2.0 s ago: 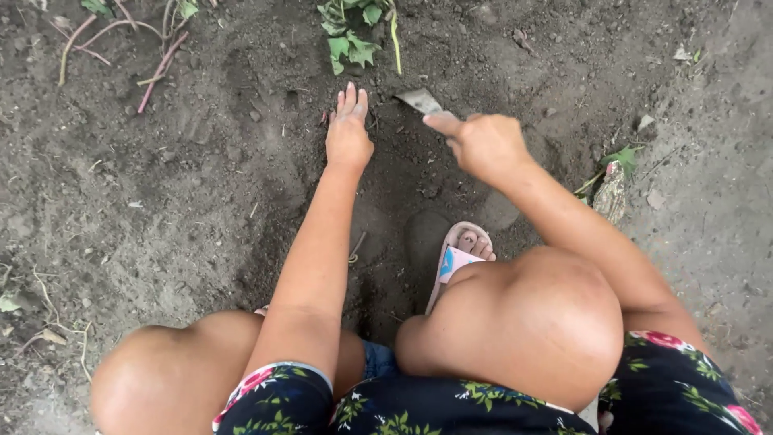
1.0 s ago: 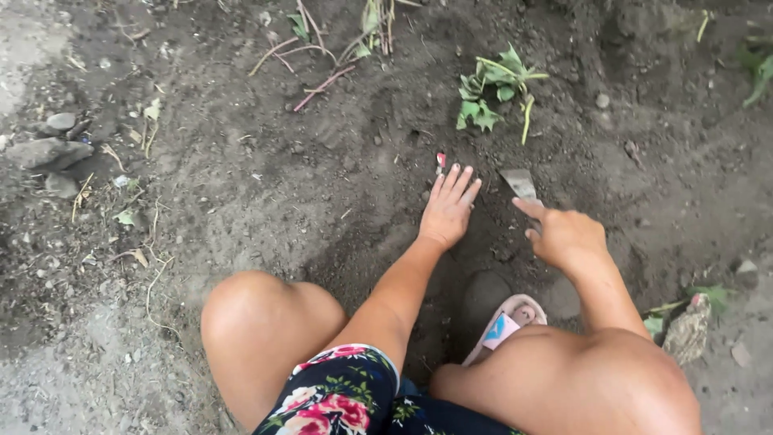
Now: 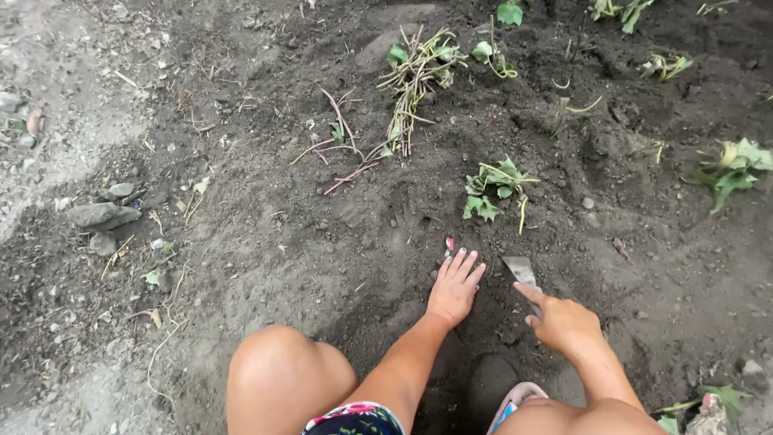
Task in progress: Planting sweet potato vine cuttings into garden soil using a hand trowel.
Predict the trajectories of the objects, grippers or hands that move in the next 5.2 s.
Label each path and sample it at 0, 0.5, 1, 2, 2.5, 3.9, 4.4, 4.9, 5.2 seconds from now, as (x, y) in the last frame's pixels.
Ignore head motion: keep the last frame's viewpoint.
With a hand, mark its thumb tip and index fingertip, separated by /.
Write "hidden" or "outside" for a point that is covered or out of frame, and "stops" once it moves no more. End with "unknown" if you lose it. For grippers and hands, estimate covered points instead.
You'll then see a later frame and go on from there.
left hand: (474, 285)/(484, 265) (462, 286)/(476, 280) (464, 240)/(455, 250) (482, 229)/(482, 261) (489, 235)/(486, 222) (470, 267)/(455, 265) (464, 241)/(459, 255) (463, 262)/(443, 281) (452, 254)/(439, 279)

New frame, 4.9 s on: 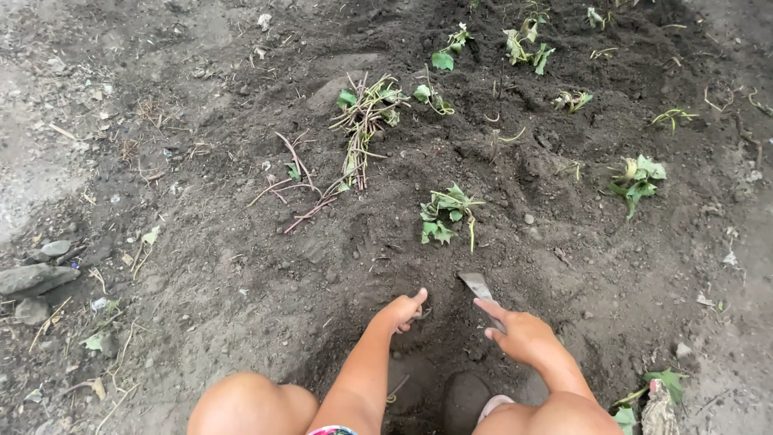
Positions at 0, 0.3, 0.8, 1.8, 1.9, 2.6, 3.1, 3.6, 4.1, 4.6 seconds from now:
hand trowel with flat metal blade and pinkish handle: (483, 296) (483, 298) (485, 298) (485, 297) (484, 298) (483, 297) (486, 298) (487, 297) (511, 294) (509, 296)
left hand: (426, 287)/(409, 307) (415, 281)/(405, 306) (433, 263)/(418, 287) (449, 284)/(430, 284) (454, 284)/(440, 273) (436, 298)/(443, 290) (451, 253)/(451, 271) (469, 253)/(470, 266) (461, 277)/(478, 261) (475, 289)/(491, 261)
right hand: (490, 332)/(475, 301) (490, 334)/(476, 303) (492, 335)/(477, 304) (489, 336)/(473, 304) (490, 336)/(474, 305) (493, 334)/(475, 303) (496, 334)/(479, 304) (496, 335)/(479, 304) (531, 323)/(517, 292) (522, 323)/(509, 294)

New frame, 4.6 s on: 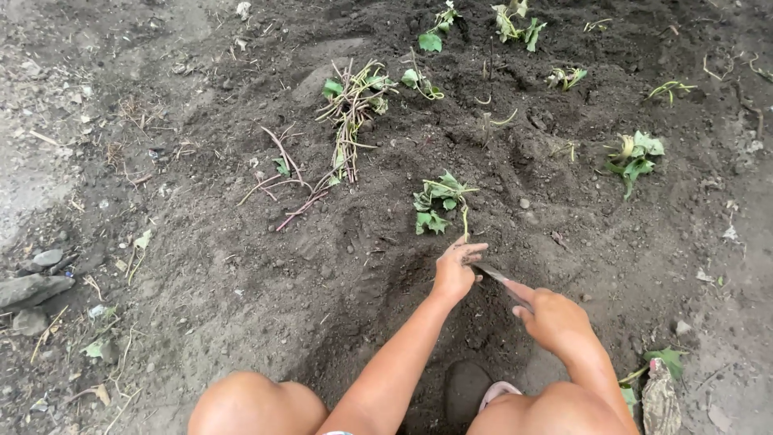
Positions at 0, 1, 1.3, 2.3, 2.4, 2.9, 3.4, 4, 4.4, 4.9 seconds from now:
hand trowel with flat metal blade and pinkish handle: (505, 284) (493, 285) (493, 285) (493, 328) stops
left hand: (471, 277)/(486, 248) (475, 279)/(492, 249) (472, 275)/(491, 248) (468, 223)/(506, 227) (465, 224)/(509, 229) (466, 227)/(516, 232) (461, 227)/(516, 232) (447, 226)/(500, 224) (427, 222)/(484, 216) (431, 220)/(490, 214)
right hand: (519, 310)/(505, 280) (502, 317)/(490, 285) (502, 319)/(490, 285) (509, 269)/(498, 297) (505, 270)/(496, 298) (501, 284)/(505, 312) (503, 279)/(508, 313) (491, 274)/(505, 305) (483, 255)/(479, 288) (484, 254)/(485, 289)

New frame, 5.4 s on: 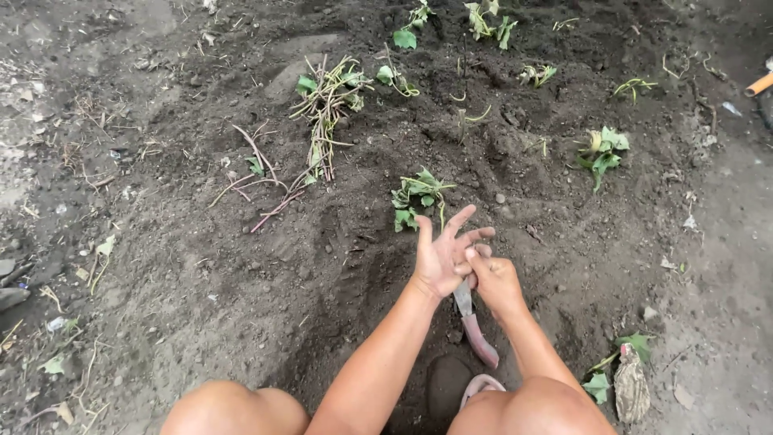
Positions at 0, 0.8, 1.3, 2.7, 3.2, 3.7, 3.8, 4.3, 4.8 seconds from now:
hand trowel with flat metal blade and pinkish handle: (469, 318) (469, 318) (469, 318) (469, 318) (469, 318) (469, 318) (469, 318) (452, 291) (456, 287)
small bunch of leafless pinkish vine cuttings: (278, 209) (278, 209) (278, 209) (278, 209) (278, 209) (278, 209) (278, 209) (287, 202) (286, 174)
left hand: (412, 213)/(472, 206) (413, 210)/(470, 200) (431, 214)/(484, 203) (480, 244)/(491, 208) (483, 246)/(479, 210) (373, 193)/(380, 181) (348, 192)/(348, 184) (293, 217)/(271, 191) (302, 181)/(303, 184)
right hand: (466, 245)/(465, 280) (454, 256)/(463, 280) (475, 246)/(469, 273) (483, 251)/(488, 284) (472, 265)/(475, 277) (462, 271)/(467, 290) (456, 289)/(470, 302) (444, 310)/(451, 312) (448, 309)/(455, 310)

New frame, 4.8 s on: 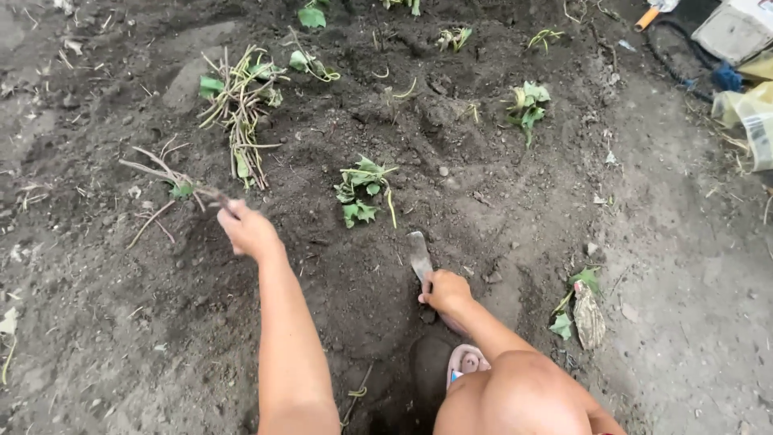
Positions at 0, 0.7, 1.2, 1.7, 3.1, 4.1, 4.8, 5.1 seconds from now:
hand trowel with flat metal blade and pinkish handle: (425, 274) (443, 293) (443, 293) (443, 293) (443, 293) (443, 293) (459, 289) (566, 279)
small bunch of leafless pinkish vine cuttings: (215, 198) (453, 172) (435, 219) (408, 197) (461, 265) (445, 232) (398, 196) (429, 226)
left hand: (236, 202)/(238, 205) (423, 189)/(431, 214) (423, 201)/(430, 225) (386, 167)/(402, 153) (467, 237)/(479, 243) (449, 230)/(449, 234) (398, 195)/(410, 194) (433, 227)/(437, 229)
right hand: (422, 298)/(428, 296) (504, 172)/(512, 137) (563, 154)/(540, 162) (517, 181)/(496, 180) (486, 228)/(484, 226) (459, 235)/(458, 238) (472, 325)/(465, 284) (562, 297)/(552, 268)

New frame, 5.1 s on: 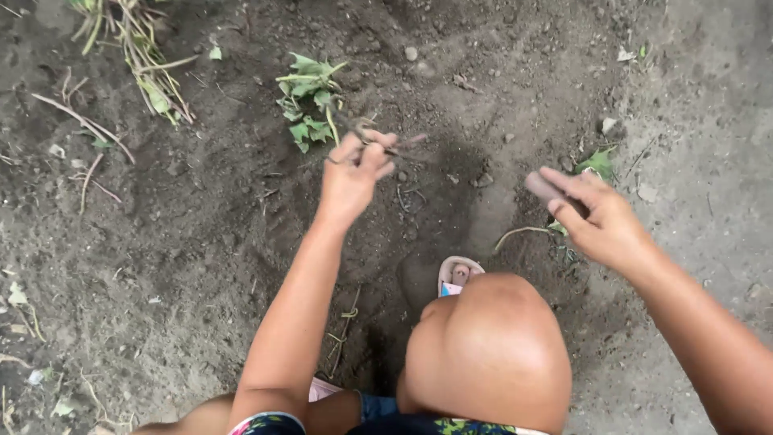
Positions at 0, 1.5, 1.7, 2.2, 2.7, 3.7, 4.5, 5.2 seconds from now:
hand trowel with flat metal blade and pinkish handle: (546, 193) (479, 111) (506, 92) (509, 120) (494, 93) (509, 75) (522, 89) (478, 206)
small bunch of leafless pinkish vine cuttings: (374, 144) (398, 86) (402, 88) (388, 79) (398, 85) (410, 83) (422, 105) (437, 106)
left hand: (383, 143)/(389, 143) (394, 88)/(403, 83) (406, 87)/(410, 96) (395, 75)/(399, 84) (406, 90)/(386, 88) (412, 87)/(415, 92) (421, 107)/(408, 86) (391, 168)/(374, 128)
right hand: (549, 204)/(540, 168) (472, 139)/(470, 111) (498, 105)/(496, 82) (509, 157)/(497, 132) (495, 115)/(491, 92) (505, 88)/(497, 73) (513, 123)/(517, 94) (499, 251)/(482, 235)

